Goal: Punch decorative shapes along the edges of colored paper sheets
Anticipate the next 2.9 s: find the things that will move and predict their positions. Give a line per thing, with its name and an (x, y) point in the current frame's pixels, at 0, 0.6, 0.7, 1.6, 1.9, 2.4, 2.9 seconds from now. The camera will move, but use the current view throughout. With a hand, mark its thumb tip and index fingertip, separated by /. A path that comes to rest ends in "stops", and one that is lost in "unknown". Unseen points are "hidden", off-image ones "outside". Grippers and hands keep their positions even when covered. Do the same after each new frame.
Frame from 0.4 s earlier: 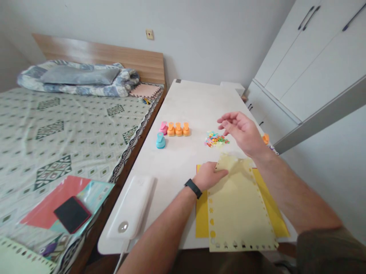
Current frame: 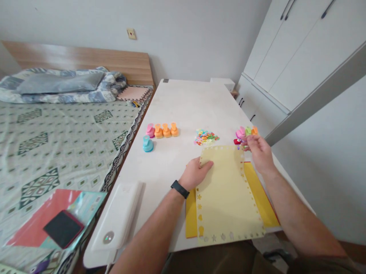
pale yellow sheet with punched edges: (226, 193) (222, 169) (223, 165) (226, 157) (226, 156) (226, 159) (214, 166)
left hand: (214, 164)/(214, 164) (202, 150)/(205, 149) (198, 147)/(206, 149) (198, 147)/(211, 152) (207, 153)/(213, 157) (210, 156)/(211, 161) (200, 165)/(202, 167)
right hand: (249, 138)/(247, 138) (241, 153)/(236, 153) (243, 151)/(238, 150) (246, 147)/(243, 147) (246, 147)/(243, 147) (246, 147)/(242, 147) (250, 145)/(241, 149)

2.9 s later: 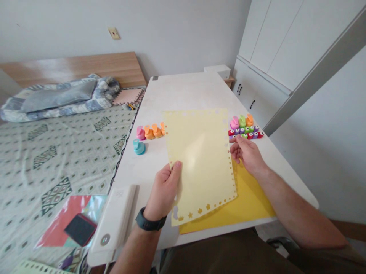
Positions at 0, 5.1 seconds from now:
pale yellow sheet with punched edges: (200, 164) (49, 261)
right hand: (239, 137)/(231, 142) (225, 144)/(220, 149)

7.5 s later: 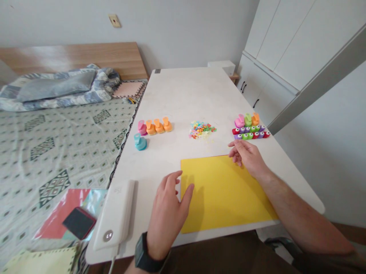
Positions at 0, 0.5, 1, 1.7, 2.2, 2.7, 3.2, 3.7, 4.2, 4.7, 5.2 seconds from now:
left hand: (190, 187)/(183, 174) (187, 180)/(185, 167) (190, 171)/(183, 159) (188, 168)/(184, 159) (187, 167)/(186, 159) (188, 169)/(191, 167) (194, 173)/(196, 171) (197, 175)/(201, 173) (193, 170)/(195, 170) stops
right hand: (236, 141)/(230, 146) (237, 141)/(230, 146) (235, 142)/(229, 147) (233, 143)/(227, 148) (228, 146)/(224, 152) (227, 147)/(224, 152) (227, 147)/(224, 152) (229, 145)/(225, 150) (238, 139)/(233, 144) (244, 136)/(239, 141) (248, 134)/(243, 139)

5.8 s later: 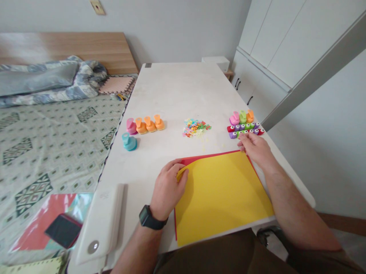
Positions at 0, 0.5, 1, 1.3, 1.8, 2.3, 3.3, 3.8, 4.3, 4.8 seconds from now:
pink craft punch: (234, 119) (234, 119) (234, 119) (234, 119) (234, 119) (229, 114) (200, 148) (193, 150) (188, 152) (186, 156)
left hand: (186, 171)/(188, 170) (186, 170)/(187, 169) (185, 170)/(186, 168) (186, 169)/(186, 168) (187, 169)/(189, 168) (187, 169)/(188, 169) (192, 171)/(192, 167) (193, 171)/(196, 166) (193, 170)/(193, 175) (192, 169)/(190, 176)
right hand: (240, 135)/(239, 142) (240, 137)/(241, 143) (241, 135)/(241, 141) (246, 131)/(246, 134) (237, 116)/(241, 116) (229, 112)/(232, 111) (201, 143)/(199, 144) (192, 147)/(191, 146) (184, 150)/(185, 148) (182, 157)/(184, 152)

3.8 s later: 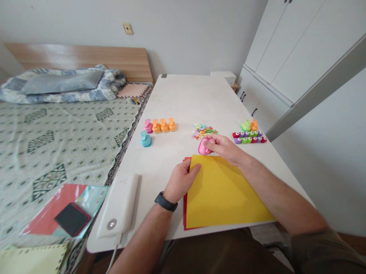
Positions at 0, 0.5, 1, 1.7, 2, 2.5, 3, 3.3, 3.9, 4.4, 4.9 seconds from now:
bright yellow paper sheet: (228, 190) (228, 189) (228, 188) (227, 188) (228, 188) (228, 189) (228, 188) (228, 189) (227, 190) (225, 191) (221, 194)
pink craft punch: (205, 146) (200, 147) (198, 151) (198, 152) (198, 152) (198, 153) (198, 153) (198, 154) (201, 141) (187, 137) (159, 139)
left hand: (203, 165)/(205, 163) (202, 165)/(201, 170) (202, 164)/(199, 171) (201, 165)/(200, 169) (201, 166)/(199, 170) (200, 166)/(198, 171) stops
right hand: (204, 143)/(202, 144) (198, 145)/(197, 145) (196, 151)/(196, 148) (195, 152)/(194, 149) (195, 152)/(195, 149) (195, 152)/(195, 149) (194, 152)/(196, 149) (194, 153)/(197, 149) (201, 135)/(201, 138) (182, 132)/(187, 134) (146, 136)/(160, 138)

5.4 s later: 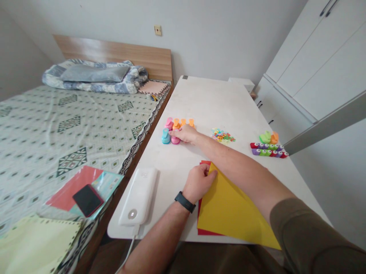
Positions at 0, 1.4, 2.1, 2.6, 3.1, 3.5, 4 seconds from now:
bright yellow paper sheet: (238, 205) (246, 202) (247, 202) (247, 200) (246, 199) stops
lime green craft punch: (265, 138) (265, 138) (263, 124) (228, 149) (226, 153) (224, 159) (224, 161)
right hand: (167, 134)/(178, 136) (266, 129)/(270, 130) (261, 122)/(267, 122) (232, 148)/(228, 142) (229, 150)/(223, 146) (227, 156)/(221, 152) (226, 157)/(221, 154)

